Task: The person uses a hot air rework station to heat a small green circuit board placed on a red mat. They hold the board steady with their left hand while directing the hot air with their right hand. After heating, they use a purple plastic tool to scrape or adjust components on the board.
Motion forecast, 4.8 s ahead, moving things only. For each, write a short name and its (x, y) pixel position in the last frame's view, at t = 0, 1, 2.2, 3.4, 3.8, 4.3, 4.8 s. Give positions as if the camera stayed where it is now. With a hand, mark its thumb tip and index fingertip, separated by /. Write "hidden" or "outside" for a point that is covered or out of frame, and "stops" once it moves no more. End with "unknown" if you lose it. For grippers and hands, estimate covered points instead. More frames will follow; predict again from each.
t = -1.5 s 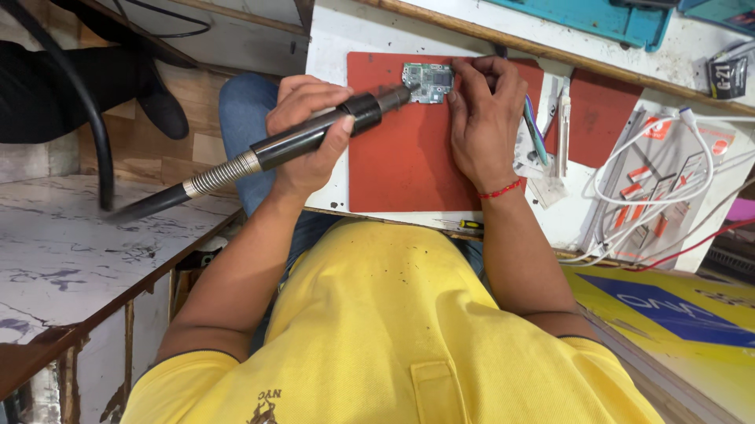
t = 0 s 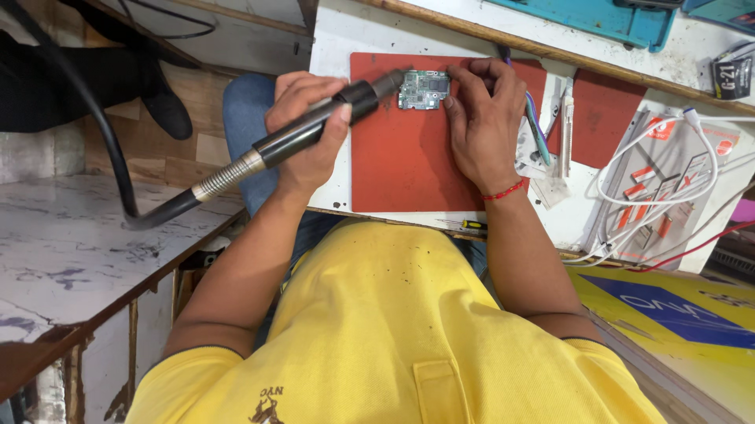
black hot air gun handpiece: (302, 133) (314, 148) (304, 137) (325, 138) (298, 142) (312, 136) (317, 133)
small green circuit board: (423, 90) (422, 96) (436, 88) (434, 91) (441, 84) (435, 90) (428, 92)
left hand: (350, 107)/(339, 87) (364, 134)/(358, 106) (361, 135)/(353, 120) (378, 122)/(367, 92) (351, 113)/(345, 96) (366, 120)/(358, 96) (376, 125)/(367, 99)
right hand: (446, 100)/(450, 70) (447, 107)/(452, 77) (461, 111)/(468, 80) (456, 103)/(463, 70) (465, 99)/(472, 68) (458, 106)/(463, 75) (450, 104)/(455, 74)

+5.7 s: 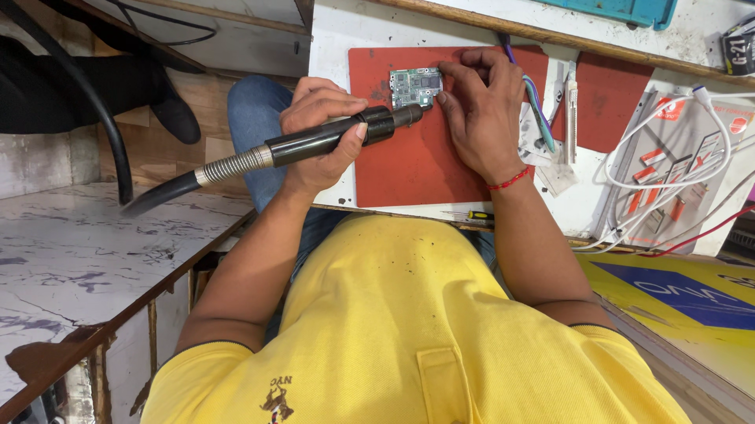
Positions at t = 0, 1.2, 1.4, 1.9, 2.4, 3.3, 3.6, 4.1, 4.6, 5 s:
left hand: (366, 127)/(360, 109) (367, 127)/(360, 108) (368, 127)/(361, 107) (361, 123)/(354, 104) (357, 122)/(349, 104) (358, 123)/(350, 102) (361, 120)/(354, 99) (353, 114)/(346, 94) (362, 119)/(352, 95) (364, 118)/(354, 93)

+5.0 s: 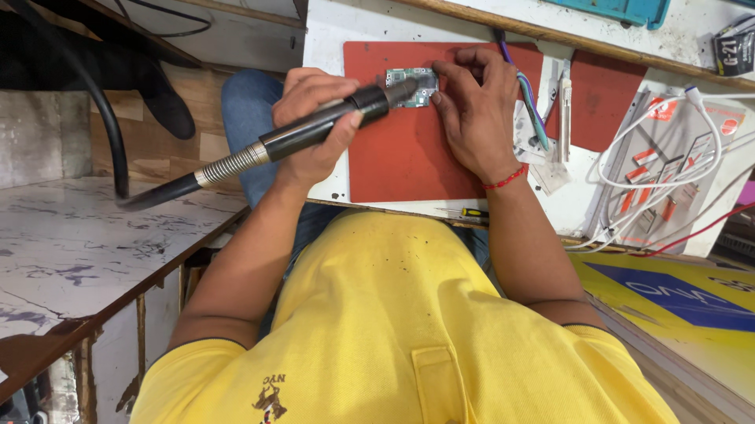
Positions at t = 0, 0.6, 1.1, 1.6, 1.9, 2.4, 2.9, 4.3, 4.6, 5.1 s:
black hot air gun handpiece: (309, 130) (312, 134) (310, 133) (295, 130) (295, 130) (298, 132) (290, 135) (307, 134) (310, 136) (305, 127)
small green circuit board: (412, 87) (408, 86) (411, 90) (412, 89) (414, 86) (421, 81) (427, 81) (412, 90) (413, 88) (421, 86)
left hand: (358, 112)/(347, 87) (363, 118)/(353, 94) (358, 116)/(350, 94) (351, 111)/(343, 88) (349, 117)/(344, 96) (352, 116)/(344, 94) (341, 114)/(337, 94) (360, 121)/(351, 94) (358, 117)/(348, 94) (351, 109)/(341, 88)
right hand: (435, 97)/(436, 68) (434, 99)/(435, 70) (433, 100)/(433, 71) (435, 100)/(438, 69) (439, 98)/(440, 69) (446, 94)/(447, 65) (452, 94)/(455, 64) (436, 103)/(439, 75) (435, 100)/(438, 72) (445, 97)/(445, 68)

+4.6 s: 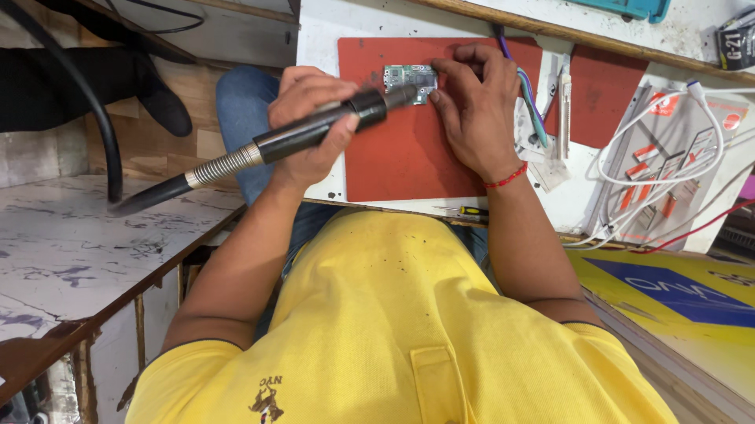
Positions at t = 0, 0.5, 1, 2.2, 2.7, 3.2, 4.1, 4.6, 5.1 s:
black hot air gun handpiece: (306, 133) (300, 124) (287, 125) (300, 126) (299, 124) (287, 132) (295, 122) (303, 129) (309, 138)
left hand: (354, 114)/(345, 90) (348, 106)/(338, 85) (341, 107)/(331, 85) (354, 113)/(344, 89) (356, 111)/(344, 88) (339, 112)/(331, 90) (344, 107)/(333, 85) (356, 119)/(350, 96) (359, 125)/(351, 100)
right hand: (433, 96)/(436, 68) (443, 93)/(444, 63) (448, 87)/(452, 59) (434, 96)/(435, 65) (431, 98)/(430, 61) (444, 89)/(448, 56) (433, 98)/(431, 63) (437, 92)/(432, 62) (435, 92)/(431, 63)

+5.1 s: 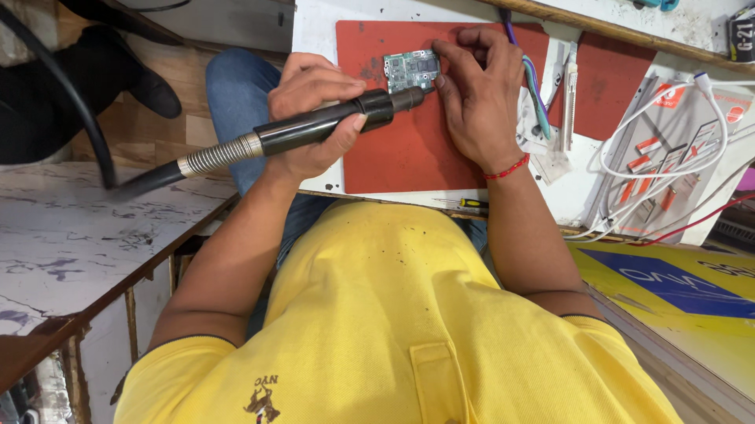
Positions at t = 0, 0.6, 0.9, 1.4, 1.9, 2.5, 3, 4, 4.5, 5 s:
black hot air gun handpiece: (309, 127) (298, 117) (303, 122) (303, 124) (309, 122) (290, 111) (285, 111) (287, 115) (295, 111) (296, 114)
small green circuit board: (412, 71) (414, 76) (410, 74) (410, 74) (411, 74) (417, 74) (427, 66) (426, 61) (418, 74) (411, 85)
left hand: (363, 114)/(354, 87) (359, 111)/(351, 87) (357, 107)/(349, 80) (359, 110)/(351, 83) (361, 107)/(353, 80) (346, 92)/(339, 71) (340, 90)/(330, 70) (344, 99)/(333, 74) (353, 96)/(340, 69) (356, 101)/(344, 76)
right hand: (441, 81)/(438, 50) (441, 84)/(438, 53) (440, 84)/(437, 50) (438, 85)/(435, 50) (439, 88)/(436, 54) (427, 102)/(436, 49) (439, 88)/(449, 47) (445, 80)/(461, 28) (438, 91)/(443, 45) (431, 105)/(434, 57)

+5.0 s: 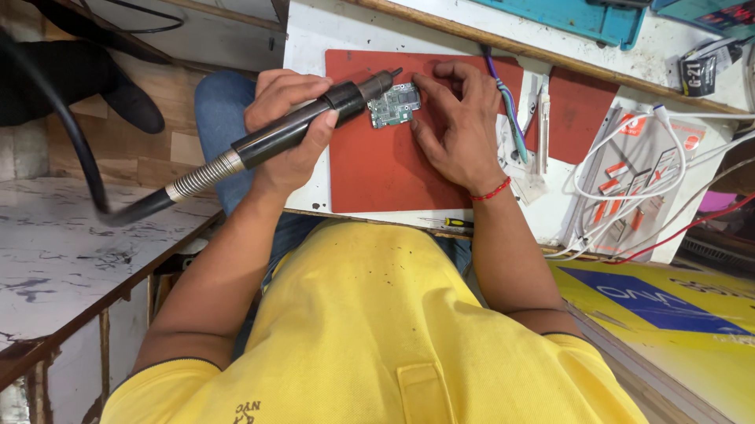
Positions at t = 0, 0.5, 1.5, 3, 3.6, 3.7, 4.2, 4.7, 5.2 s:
black hot air gun handpiece: (283, 133) (276, 130) (280, 140) (294, 139) (286, 132) (291, 142) (283, 141) (293, 143) (338, 160)
small green circuit board: (394, 105) (393, 98) (413, 85) (397, 92) (395, 100) (393, 93) (418, 79) (417, 84) (424, 86)
left hand: (342, 121)/(330, 97) (334, 117)/(323, 93) (335, 127)/(329, 103) (347, 125)/(339, 97) (344, 122)/(333, 98) (343, 126)/(334, 101) (336, 127)/(329, 101) (344, 127)/(333, 101) (340, 170)/(336, 128)
right hand: (414, 124)/(416, 80) (415, 112)/(418, 80) (435, 101)/(442, 70) (423, 106)/(426, 75) (417, 110)/(420, 81) (418, 108)/(422, 80) (439, 95)/(448, 68) (437, 97)/(445, 69) (394, 149)/(386, 115)

